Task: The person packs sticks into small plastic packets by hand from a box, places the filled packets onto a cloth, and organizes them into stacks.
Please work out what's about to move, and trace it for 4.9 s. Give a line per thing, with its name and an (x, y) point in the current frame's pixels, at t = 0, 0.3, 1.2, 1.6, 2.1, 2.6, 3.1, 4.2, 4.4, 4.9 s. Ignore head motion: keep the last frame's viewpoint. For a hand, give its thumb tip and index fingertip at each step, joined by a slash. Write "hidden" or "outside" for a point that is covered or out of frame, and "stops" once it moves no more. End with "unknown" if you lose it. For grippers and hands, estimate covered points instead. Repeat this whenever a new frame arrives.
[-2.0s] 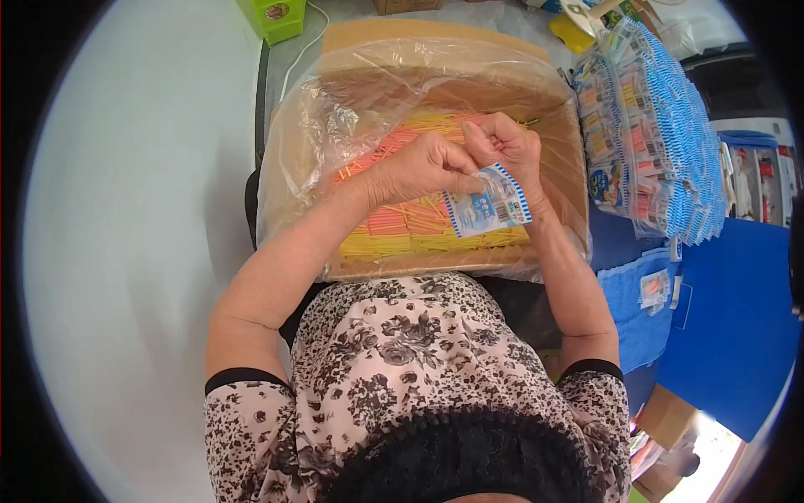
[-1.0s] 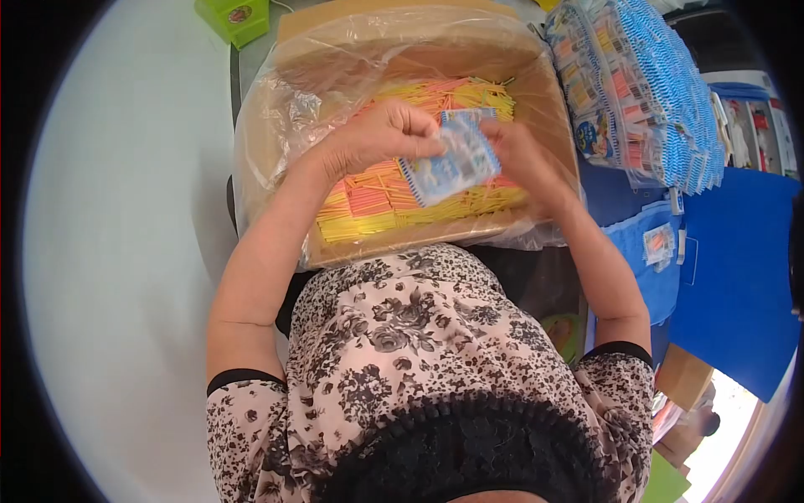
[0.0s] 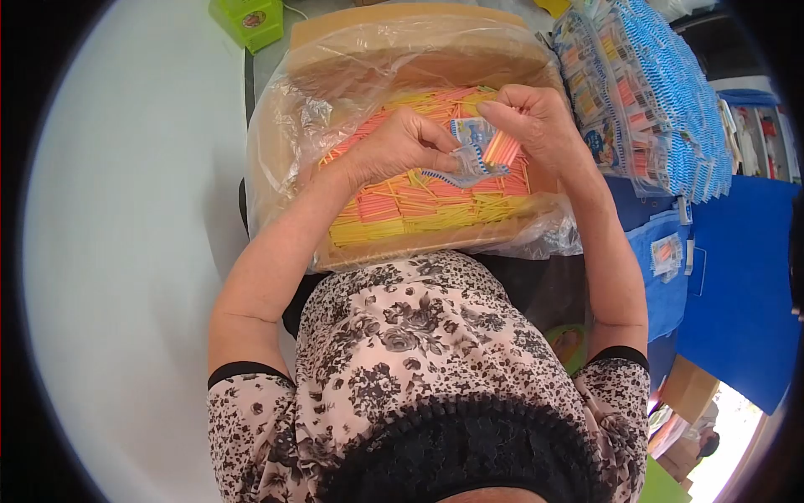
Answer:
blue-edged clear plastic packet: (465, 163) (463, 162) (667, 257) stops
blue-edged clear plastic packet: (471, 130) (471, 130) (471, 130) (471, 130) (478, 133) (508, 156) (490, 99) (501, 209) (514, 212) (508, 212)
bunch of pink and yellow sticks: (504, 146) (475, 159) hidden hidden hidden hidden hidden hidden hidden hidden
bunch of pink sticks: hidden hidden hidden hidden hidden hidden hidden (520, 156) (500, 157) (502, 157)
left hand: (454, 166)/(461, 157) (455, 159)/(460, 155) (459, 163)/(461, 158) (479, 147)/(476, 123) (475, 122)/(471, 111) (505, 145)/(509, 148) (459, 105)/(456, 108) (486, 192)/(474, 191) (491, 202)/(498, 201) (494, 197)/(491, 195)
right hand: (483, 107)/(500, 126) (469, 110)/(484, 120) (676, 263)/(681, 254) (668, 258)/(678, 249) (644, 261)/(650, 251) (538, 158)/(541, 145) (522, 189)/(516, 182) (514, 169)/(513, 164) (493, 162)/(489, 156) (516, 133)/(499, 142)

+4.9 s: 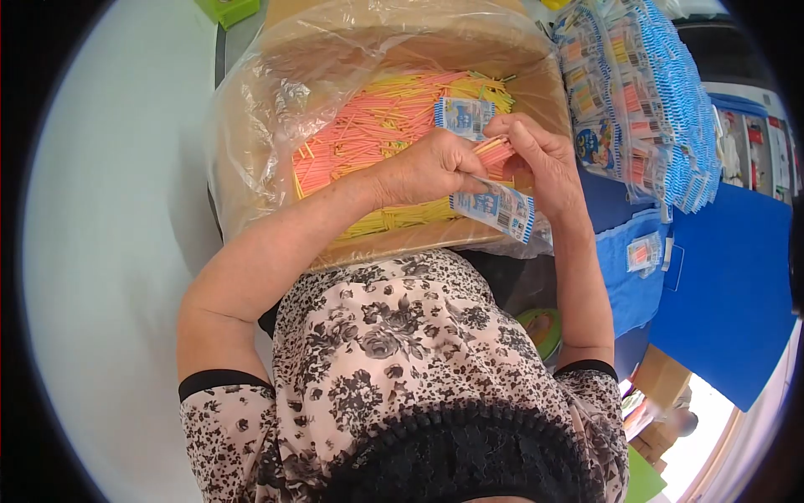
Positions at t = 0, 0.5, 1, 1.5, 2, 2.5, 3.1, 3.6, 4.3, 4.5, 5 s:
blue-edged clear plastic packet: (494, 207) (492, 213) (505, 167) (499, 152) (486, 153) (486, 159) (493, 178) (490, 176) (494, 173) (498, 165) (504, 182)
bunch of pink sticks: (494, 153) (496, 149) (518, 174) (540, 201) (523, 211) (527, 196) (532, 175) (534, 158) (492, 177) hidden hidden
single bent pink stick: hidden hidden hidden hidden hidden hidden hidden hidden hidden (516, 116) (518, 147)
left hand: (482, 195)/(479, 192) (489, 196)/(493, 192) (490, 165)/(490, 164) (478, 150)/(478, 152) (473, 146)/(474, 151) (474, 156)/(472, 156) (476, 180)/(483, 169) (472, 178)/(479, 170) (483, 167)/(484, 168) (480, 161)/(483, 162) (486, 180)/(494, 175)
right hand: (513, 129)/(492, 136) (471, 145)/(487, 145) (521, 148)/(533, 159) (525, 172)/(551, 186) (507, 177)/(527, 194) (517, 176)/(537, 190) (525, 130)/(533, 156) (530, 117)/(541, 140) (507, 140)/(518, 133) (498, 166)/(515, 125) (522, 156)/(522, 144)

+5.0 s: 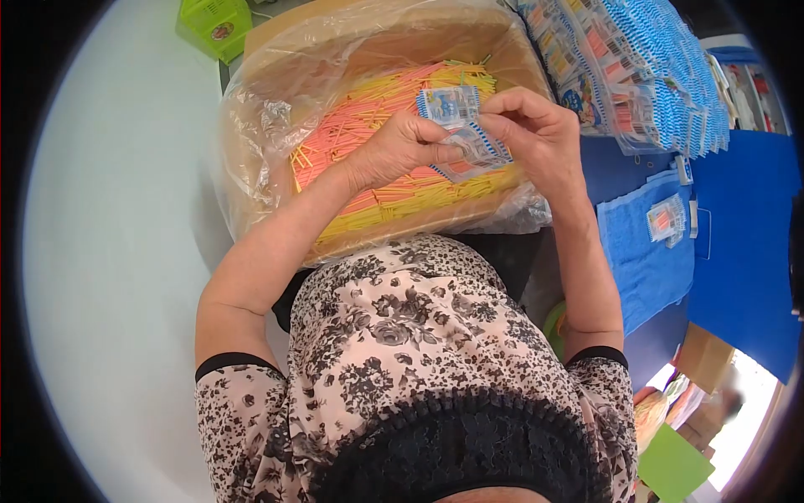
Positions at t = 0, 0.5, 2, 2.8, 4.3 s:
blue-edged clear plastic packet: (470, 151) (470, 151) (660, 214) stops
blue-edged clear plastic packet: (448, 104) (448, 104) (448, 104) (449, 102) (378, 60)
single bent pink stick: (482, 116) (528, 109) hidden hidden hidden
left hand: (460, 156)/(471, 151) (459, 151)/(469, 154) (450, 156)/(454, 155) (434, 96)/(429, 82) (357, 60)/(359, 72)
right hand: (487, 123)/(484, 111) (566, 110)/(573, 100) (678, 219)/(676, 214) (623, 230)/(626, 223) (414, 172)/(414, 163)

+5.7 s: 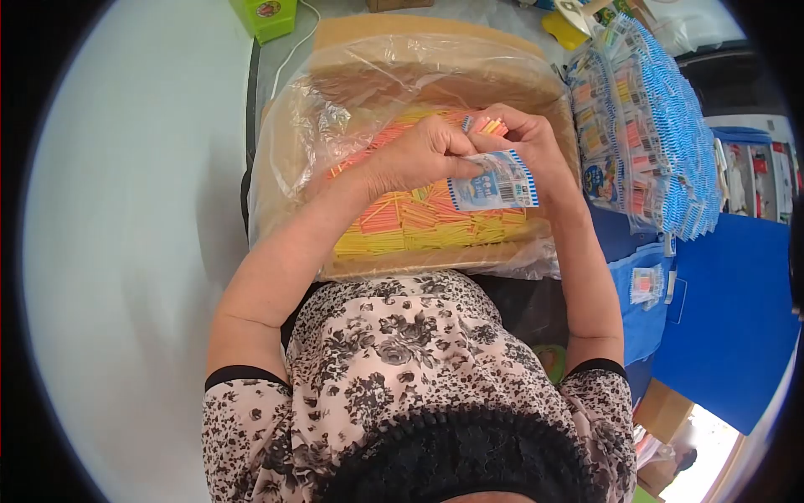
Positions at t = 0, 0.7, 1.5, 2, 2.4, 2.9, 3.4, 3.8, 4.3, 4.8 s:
blue-edged clear plastic packet: (494, 181) (497, 161) (485, 154) (482, 157) (482, 165) (485, 187) (493, 184) (522, 204) (641, 279) (647, 285)
bunch of pink and yellow sticks: (492, 128) (547, 139) (546, 194) (540, 200) (537, 207) (534, 183) (493, 191) hidden hidden hidden
left hand: (477, 177)/(472, 180) (479, 162)/(483, 164) (479, 146)/(479, 155) (478, 149)/(477, 158) (476, 166)/(474, 165) (478, 188)/(479, 185) (485, 181)/(487, 181) (488, 187)/(488, 186) (454, 154)/(454, 151) (466, 123)/(469, 116)
right hand: (478, 135)/(474, 133) (548, 113)/(554, 126) (547, 153)/(555, 170) (537, 163)/(547, 179) (532, 172)/(543, 185) (534, 149)/(541, 160) (518, 154)/(521, 158) (538, 211)/(547, 192) (654, 280)/(663, 278) (628, 291)/(636, 285)

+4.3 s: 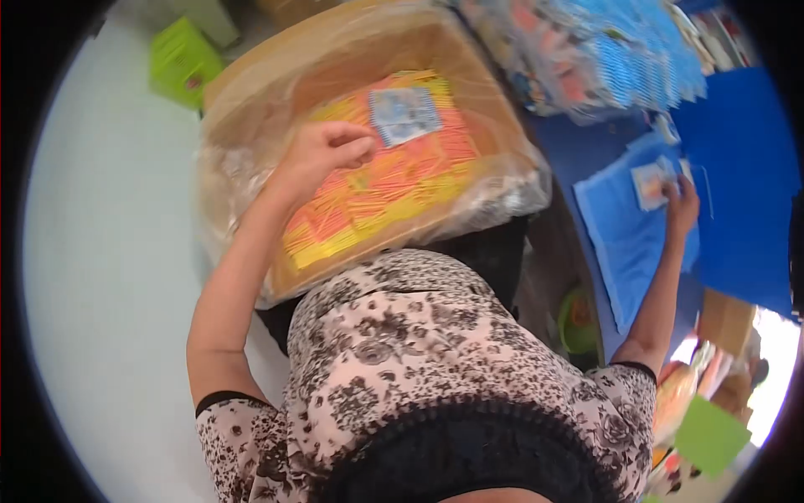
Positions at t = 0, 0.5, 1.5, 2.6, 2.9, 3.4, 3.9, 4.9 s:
blue-edged clear plastic packet: (404, 114) (410, 113) (344, 96) (372, 157) (388, 161) (323, 110) (356, 120) (394, 167)
bunch of pink and yellow sticks: hidden hidden hidden (357, 114) (361, 115) (283, 98) (321, 99) (354, 125)
left hand: (363, 139)/(368, 135) (389, 99)/(387, 91) (328, 105)/(325, 106) (365, 162)/(375, 155) (371, 157)/(378, 153) (315, 112)/(331, 105) (348, 124)/(359, 119) (377, 160)/(383, 159)
right hand: (668, 180)/(677, 174) (635, 203)/(640, 193) (387, 199)/(385, 191) (351, 130)/(356, 131) (356, 118)/(356, 117) (359, 124)/(359, 133) (452, 169)/(454, 160) (344, 120)/(356, 122)

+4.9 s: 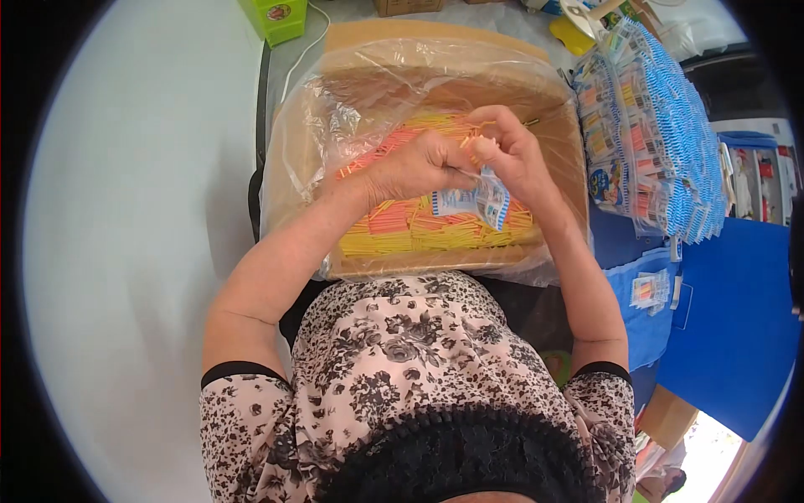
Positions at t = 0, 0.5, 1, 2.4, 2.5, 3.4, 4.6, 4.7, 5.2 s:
blue-edged clear plastic packet: (484, 196) (484, 201) (477, 158) (465, 175) (469, 173) (605, 264) (647, 293) stops
blue-edged clear plastic packet: (454, 201) (454, 201) (454, 201) (454, 201) (454, 201) (454, 201) (454, 201) (515, 164) (508, 159)
bunch of pink and yellow sticks: (471, 145) hidden hidden (511, 167) (507, 164) hidden hidden hidden hidden
left hand: (476, 184)/(479, 185) (470, 194)/(472, 193) (472, 161)/(480, 164) (470, 173)/(474, 169) (471, 173)/(472, 170) (466, 158)/(470, 157) (483, 145)/(479, 131) (481, 147)/(479, 131) (478, 160)/(478, 139)
right hand: (468, 136)/(473, 142) (463, 129)/(476, 138) (503, 179)/(512, 186) (505, 130)/(522, 154) (502, 125)/(520, 148) (619, 266)/(624, 253) (617, 294)/(628, 286) (613, 293)/(622, 285) (599, 293)/(605, 287)

